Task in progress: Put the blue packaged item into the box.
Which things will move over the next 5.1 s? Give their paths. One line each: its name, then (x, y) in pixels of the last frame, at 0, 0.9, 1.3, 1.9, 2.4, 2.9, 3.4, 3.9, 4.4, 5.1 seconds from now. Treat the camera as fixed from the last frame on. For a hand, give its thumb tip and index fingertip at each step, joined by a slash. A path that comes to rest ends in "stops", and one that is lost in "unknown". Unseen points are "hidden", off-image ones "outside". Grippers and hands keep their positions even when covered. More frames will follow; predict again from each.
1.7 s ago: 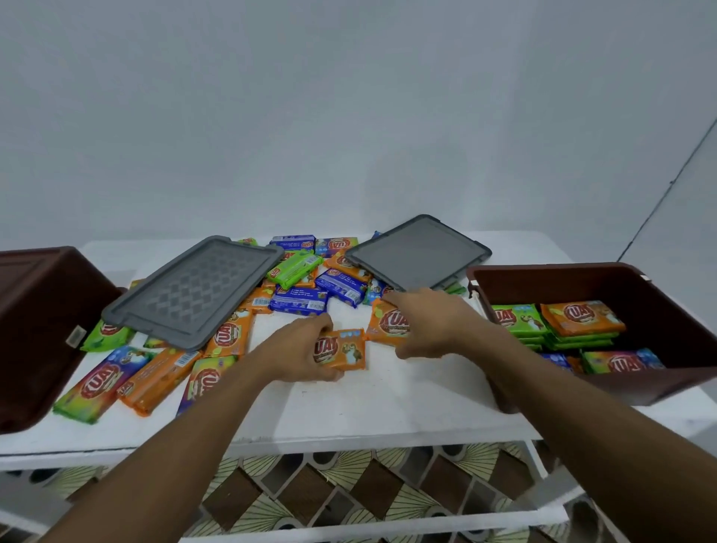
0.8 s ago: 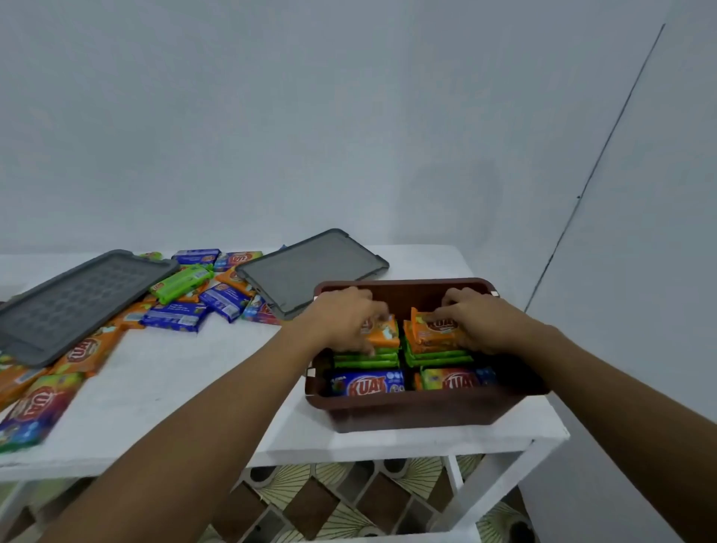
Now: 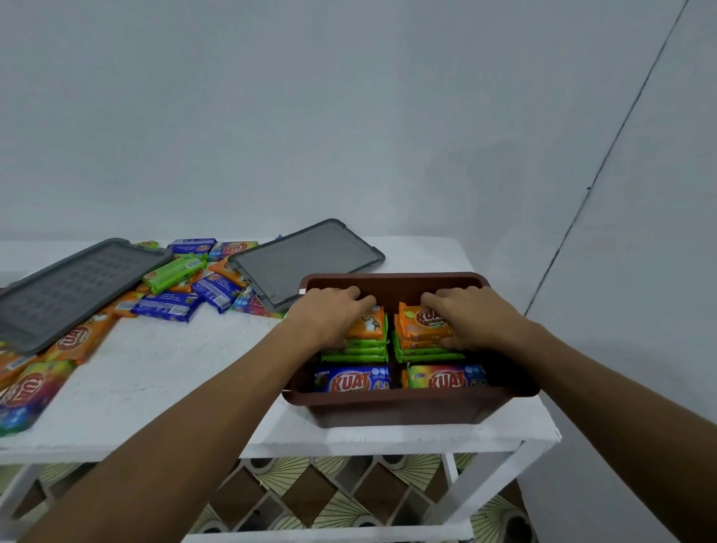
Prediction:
blue packet: (168, 306) (168, 306) (168, 306) (160, 316) (153, 306) (202, 281) (347, 308) (358, 375) (349, 386) (349, 386)
blue packet: (216, 290) (216, 290) (216, 290) (215, 307) (223, 298) (284, 258) (449, 332) (447, 374) (448, 387) (448, 387)
left hand: (350, 341)/(373, 294) (201, 336)/(209, 314) (158, 331)/(167, 304) (141, 314)/(153, 311) (134, 289)/(144, 295) (201, 269)/(204, 260) (359, 293)/(367, 279) (361, 368)/(373, 357) (348, 344)/(358, 318) (351, 347)/(360, 308)
right hand: (431, 342)/(419, 303) (278, 292)/(281, 291) (215, 324)/(208, 293) (198, 328)/(215, 304) (224, 288)/(235, 283) (293, 246)/(281, 254) (456, 332)/(441, 314) (461, 366)/(434, 359) (434, 353)/(420, 328) (429, 348)/(424, 318)

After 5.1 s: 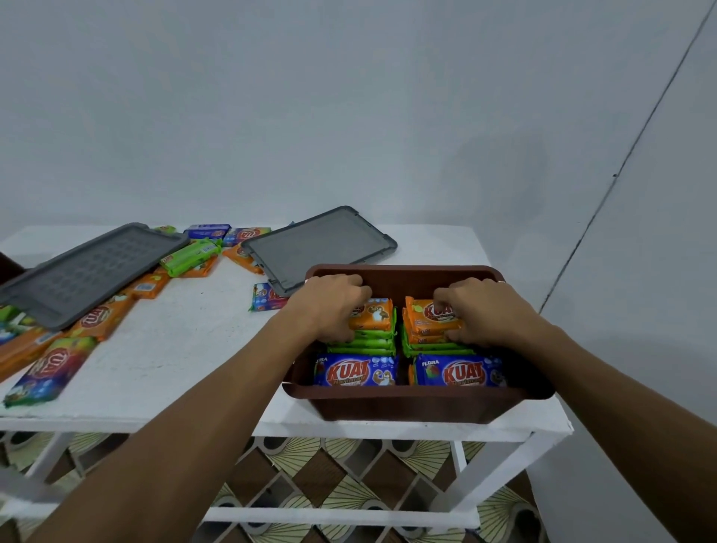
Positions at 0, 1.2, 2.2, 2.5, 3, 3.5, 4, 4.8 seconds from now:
gray plastic lid: (319, 246) (327, 246) (374, 262) stops
orange packet: (243, 257) (243, 257) (260, 264) (251, 258) (245, 225) (327, 232) (370, 305) (366, 306)
green packet: hidden hidden (300, 246) (297, 249) (307, 197) (407, 243) (448, 293) (435, 308)
left hand: (359, 332)/(370, 293) (289, 253)/(282, 238) (252, 273)/(263, 243) (250, 274)/(251, 245) (251, 238)/(248, 215) (333, 252)/(328, 218) (377, 325)/(380, 287) (369, 328)/(370, 284)
right hand: (438, 335)/(434, 305) (321, 229)/(319, 230) (308, 253)/(303, 239) (295, 260)/(298, 228) (281, 196)/(295, 189) (393, 228)/(408, 217) (454, 275)/(469, 262) (434, 327)/(427, 291)

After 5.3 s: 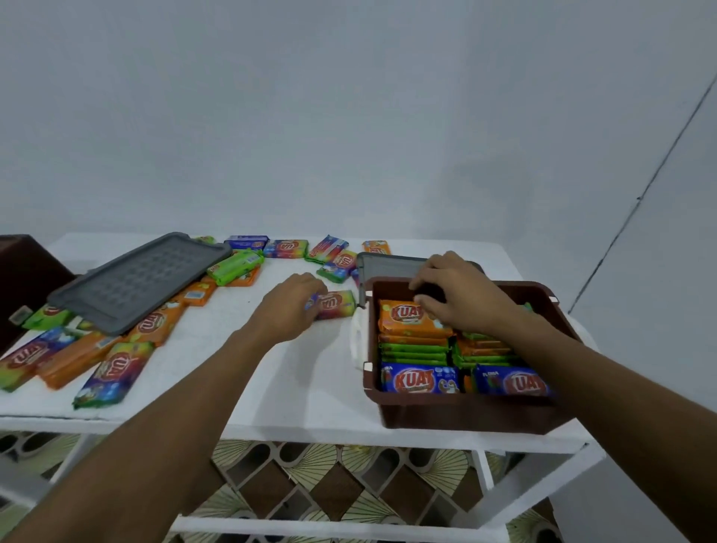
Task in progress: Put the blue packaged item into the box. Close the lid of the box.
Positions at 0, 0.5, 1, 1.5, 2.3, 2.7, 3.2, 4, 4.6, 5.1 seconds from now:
green packet: (510, 316) (510, 316) (510, 316) (510, 316) (510, 316) (510, 316) (510, 316) (492, 322) (501, 321) (501, 321)
rainbow packet: (329, 305) (305, 308) (258, 304) (248, 313) (301, 288) (416, 313) (416, 373) stops
rainbow packet: (338, 265) (338, 265) (332, 261) (310, 293) (423, 287) (516, 363) (514, 376) (522, 380) stops
left hand: (321, 302)/(326, 291) (264, 310)/(279, 298) (245, 303)/(245, 295) (256, 312)/(235, 284) (319, 286)/(309, 266) (446, 340)/(445, 299) (444, 359)/(451, 361) (436, 325)/(428, 306) (383, 243)/(379, 246) (369, 249)/(358, 255)
right hand: (416, 296)/(411, 286) (336, 269)/(327, 270) (309, 294)/(312, 262) (285, 306)/(316, 280) (406, 309)/(419, 278) (511, 384)/(494, 344) (518, 358)/(490, 360) (500, 322)/(490, 314) (480, 251)/(473, 255) (479, 254)/(483, 246)

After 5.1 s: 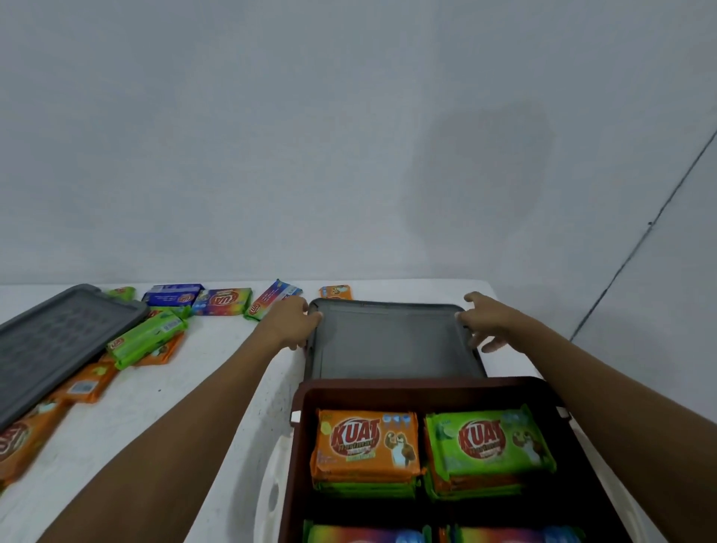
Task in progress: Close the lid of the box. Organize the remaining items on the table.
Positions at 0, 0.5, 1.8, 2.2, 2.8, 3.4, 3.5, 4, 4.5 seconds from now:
gray plastic lid: (392, 341) (418, 298) (442, 481) (442, 483) (438, 483) (424, 412) (423, 409) (412, 405) (412, 405)
brown plastic box: (443, 476) (443, 476) (443, 476) (443, 476) (430, 526) (422, 467) (422, 465) (416, 455) (416, 455)
rainbow packet: (314, 341) (314, 341) (314, 341) (314, 341) (314, 341) (314, 341) (314, 341) (314, 341) (338, 351)
left hand: (318, 310)/(307, 316) (214, 266)/(274, 285) outside/(261, 463) outside/(300, 470) outside/(321, 495) (329, 463)/(323, 418) (336, 464)/(325, 417) (184, 381)/(191, 355) (161, 372)/(168, 330)
right hand: (459, 313)/(464, 296) (620, 254)/(551, 264) (620, 538)/(627, 455) outside/(589, 480) outside/(498, 523) (488, 518)/(477, 450) (485, 515)/(475, 445) (236, 371)/(249, 336) (248, 332)/(286, 305)

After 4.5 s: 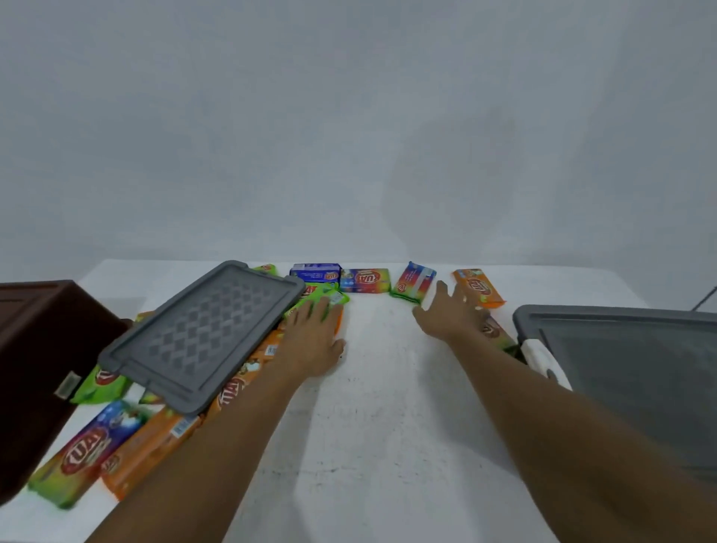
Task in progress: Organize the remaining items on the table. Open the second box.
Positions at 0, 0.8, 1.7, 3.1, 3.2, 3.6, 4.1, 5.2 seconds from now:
gray patterned plastic lid: (205, 333) (205, 333) (207, 330) (242, 315) (246, 313) (277, 312) stops
brown plastic box with barcode: (47, 375) (47, 375) (47, 375) (47, 375) (47, 375) (47, 375) outside outside
green packet: (318, 303) (331, 314) (336, 343) stops
orange packet: (478, 288) (424, 316) (411, 331) stops
rainbow packet: (491, 329) (435, 375) (423, 379) stops
rainbow packet: (88, 452) (88, 452) (88, 452) (88, 452) (88, 452) (163, 455) (124, 457) hidden
rainbow packet: (196, 463) (196, 463) (196, 463) (272, 478) (270, 476) (274, 462) (243, 483) (243, 483)
orange packet with barcode: (150, 450) (150, 450) (150, 450) (150, 450) (150, 450) (225, 446) (235, 446) (235, 446)
orange packet: (233, 391) (233, 391) (233, 391) (307, 389) (308, 387) (325, 388) (331, 392) (331, 392)
green packet: (103, 384) (103, 384) (103, 384) (102, 372) (122, 367) (171, 379) stops
left hand: (340, 340)/(339, 302) (329, 326)/(330, 310) (202, 405)/(182, 373) (177, 370)/(145, 347) (193, 371)/(170, 350) (210, 393)/(208, 352) outside outside
right hand: (416, 307)/(443, 284) (380, 354)/(398, 329) (350, 412)/(352, 387) (269, 469)/(294, 407) (270, 467)/(294, 406) (272, 431)/(296, 396) (129, 452)/(160, 432) outside/(27, 345)

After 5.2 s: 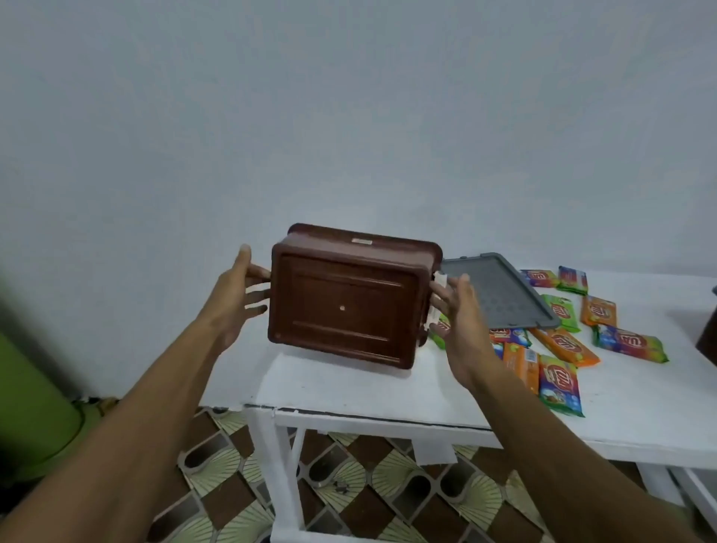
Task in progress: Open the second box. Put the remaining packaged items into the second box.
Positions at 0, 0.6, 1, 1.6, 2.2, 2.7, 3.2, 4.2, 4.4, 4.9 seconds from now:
brown plastic box with barcode: (353, 297) (364, 326) (368, 327) stops
rainbow packet: hidden hidden (485, 364) (495, 360) (505, 356) (444, 280) (342, 320) (342, 324) (344, 323) (368, 331)
rainbow packet: (559, 385) (559, 385) (559, 385) (581, 387) (588, 387) (557, 306) (397, 295) (392, 327) (395, 327) (408, 328)
left hand: (249, 246)/(274, 280) (285, 309)/(284, 324) (351, 306)/(338, 290) (538, 354)/(522, 337) (509, 363)/(500, 330) (468, 274)/(443, 275) (337, 335)/(349, 309) (339, 331)/(357, 310) (341, 335)/(351, 316) (446, 290)/(444, 280)
right hand: (462, 278)/(440, 279) (452, 318)/(445, 320) (510, 339)/(504, 331) (552, 405)/(565, 385) (572, 385)/(598, 334) (536, 286)/(526, 290) (391, 316)/(376, 276) (397, 347)/(399, 324) (405, 336)/(401, 321) (526, 341)/(515, 325)

